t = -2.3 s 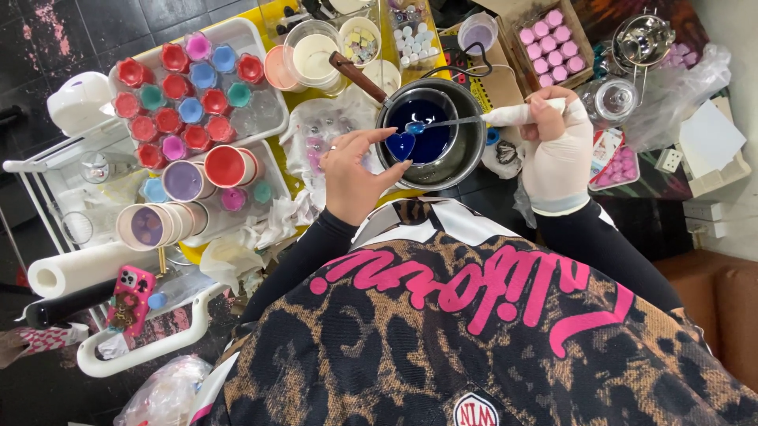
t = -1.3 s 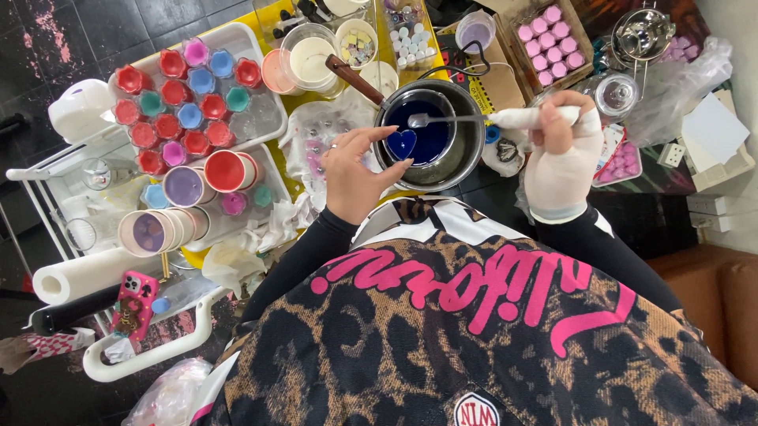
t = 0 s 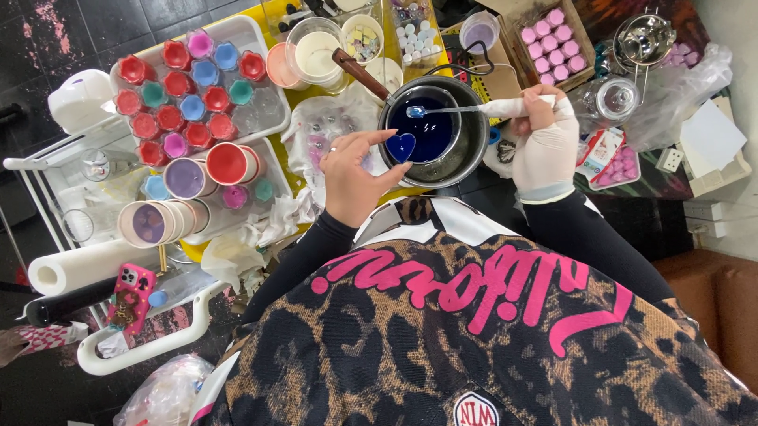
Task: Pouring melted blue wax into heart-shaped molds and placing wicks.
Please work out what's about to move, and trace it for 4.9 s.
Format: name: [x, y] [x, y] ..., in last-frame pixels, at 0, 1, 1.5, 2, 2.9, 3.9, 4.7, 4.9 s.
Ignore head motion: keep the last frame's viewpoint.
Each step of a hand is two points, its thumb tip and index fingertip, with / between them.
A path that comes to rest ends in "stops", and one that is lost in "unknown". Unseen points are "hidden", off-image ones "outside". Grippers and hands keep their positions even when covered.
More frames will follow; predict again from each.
metal spoon with white wrapped handle: [482, 108] [470, 150] [490, 110] [454, 112] [463, 98] [456, 86] stops
clear heart-shaped mold: [400, 147] [399, 147] [400, 147] [389, 151] [379, 157] [363, 162] [336, 152] [330, 152]
left hand: [404, 167]/[392, 137] [403, 167]/[391, 137] [404, 167]/[390, 137] [395, 170]/[379, 143] [388, 171]/[366, 149] [374, 179]/[355, 156] [344, 170]/[330, 146] [339, 170]/[321, 145]
right hand: [536, 96]/[531, 95] [512, 156]/[522, 149] [544, 104]/[547, 101] [481, 101]/[482, 90] [486, 99]/[493, 60] [564, 77]/[593, 52] [372, 181]/[375, 171] [364, 177]/[369, 164]

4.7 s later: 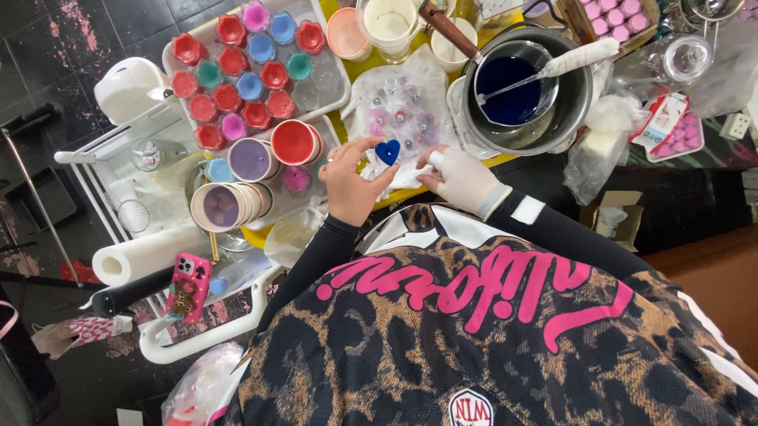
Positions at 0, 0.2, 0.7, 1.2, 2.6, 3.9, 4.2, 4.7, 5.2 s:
clear heart-shaped mold: [387, 151] [379, 149] [374, 149] [386, 159] [398, 161] stops
clear heart-shaped mold: hidden hidden hidden hidden [379, 171] [379, 171] [379, 171] [371, 172] [360, 186]
left hand: [394, 170]/[382, 146] [388, 170]/[372, 143] [381, 173]/[368, 145] [391, 178]/[383, 152] [400, 183]/[389, 141] [385, 188]/[370, 167] [380, 186]/[367, 167] [376, 189]/[366, 163] [372, 195]/[358, 171]
right hand: [420, 182]/[423, 171] [410, 176]/[415, 163] [403, 172]/[408, 161] [427, 199]/[427, 191] [397, 171]/[399, 147] [399, 171]/[407, 152] [398, 169]/[407, 151] [396, 188]/[398, 175] [376, 180]/[368, 165]

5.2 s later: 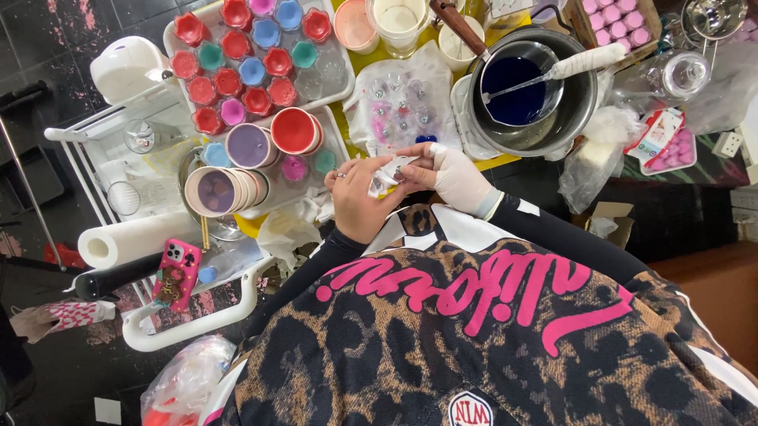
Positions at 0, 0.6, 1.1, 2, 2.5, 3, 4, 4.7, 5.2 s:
metal spoon with white wrapped handle: [553, 75] [553, 75] [553, 75] [578, 69] [600, 67] [592, 76] [664, 57] [716, 49] [736, 64]
clear heart-shaped mold: [392, 175] [394, 145] [417, 134] [425, 128] [437, 131] [442, 129] [492, 93] [514, 97] [514, 99]
left hand: [404, 183]/[390, 160] [404, 164]/[375, 131] [427, 152]/[400, 126] [438, 151]/[408, 119] [448, 152]/[427, 121] [452, 151]/[432, 122] [494, 114]/[482, 82] [517, 116]/[501, 88] [520, 120]/[500, 92]
right hand: [408, 168]/[397, 154] [608, 99]/[609, 97] [588, 84]/[603, 32] [582, 69]/[592, 49] [586, 72]/[587, 56] [593, 57]/[592, 51] [688, 28]/[687, 27] [708, 24]/[707, 26] [686, 66]/[696, 62]

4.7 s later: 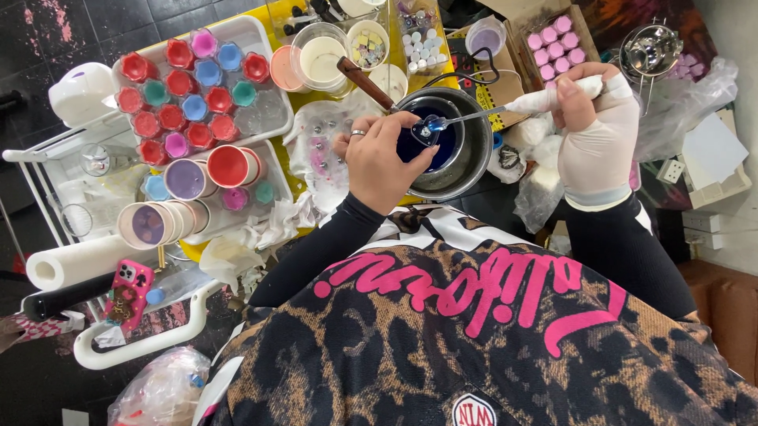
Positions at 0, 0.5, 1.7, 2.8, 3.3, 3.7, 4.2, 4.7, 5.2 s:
metal spoon with white wrapped handle: [512, 106] [504, 120] [468, 119] [514, 105] [502, 119] [524, 107] [472, 123] stops
clear heart-shaped mold: [425, 131] [426, 133] [406, 138] [422, 131] [424, 132] [420, 133] [416, 143] [417, 154] [413, 153]
left hand: [430, 148]/[412, 123] [433, 152]/[413, 127] [410, 156]/[395, 128] [427, 152]/[410, 124] [430, 150]/[411, 124] [426, 153]/[407, 126] [423, 164]/[402, 136] [423, 175]/[405, 146] [414, 175]/[401, 141]
right hand: [566, 83]/[568, 83] [549, 115]/[557, 112] [500, 100]/[500, 100] [574, 83]/[573, 81] [544, 111]/[552, 109] [570, 101]/[577, 100] [499, 112]/[503, 108] stops

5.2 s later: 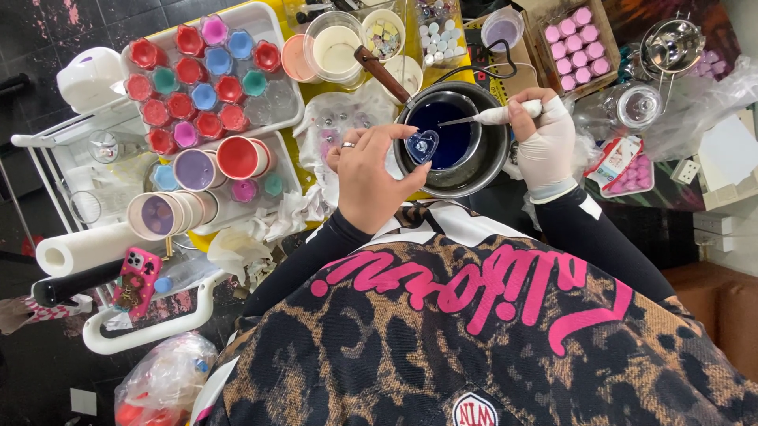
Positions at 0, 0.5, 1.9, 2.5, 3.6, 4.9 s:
metal spoon with white wrapped handle: [483, 117] [483, 117] [477, 114] [518, 104] [519, 127] [483, 114]
left hand: [421, 168]/[409, 133] [423, 170]/[410, 139] [421, 167]/[403, 136] [418, 154]/[402, 124] [432, 154]/[416, 124] [416, 165]/[407, 137]
right hand: [515, 104]/[514, 100] [515, 106]/[513, 103] [515, 98]/[514, 95] [579, 86]/[578, 84] [565, 130]/[570, 127] [517, 99]/[516, 96]

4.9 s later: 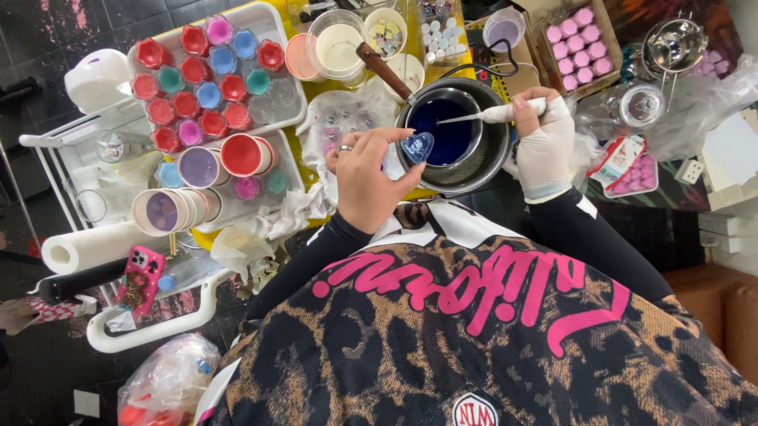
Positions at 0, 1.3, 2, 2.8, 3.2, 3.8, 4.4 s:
metal spoon with white wrapped handle: [484, 115] [484, 115] [482, 118] [480, 115] [495, 112] [530, 118] [517, 134]
clear heart-shaped mold: [417, 147] [421, 148] [421, 148] [417, 154] [424, 155] [436, 139] [435, 137]
left hand: [417, 166]/[408, 137] [423, 169]/[409, 138] [425, 173]/[411, 140] [418, 176]/[409, 141] [425, 174]/[414, 145] [438, 160]/[423, 131] [439, 158]/[422, 130]
right hand: [519, 100]/[518, 97] [528, 97]/[525, 98] [518, 101]/[516, 99] [516, 104]/[515, 99] [545, 98]/[542, 97] [593, 102]/[593, 101] [560, 140]/[568, 138]

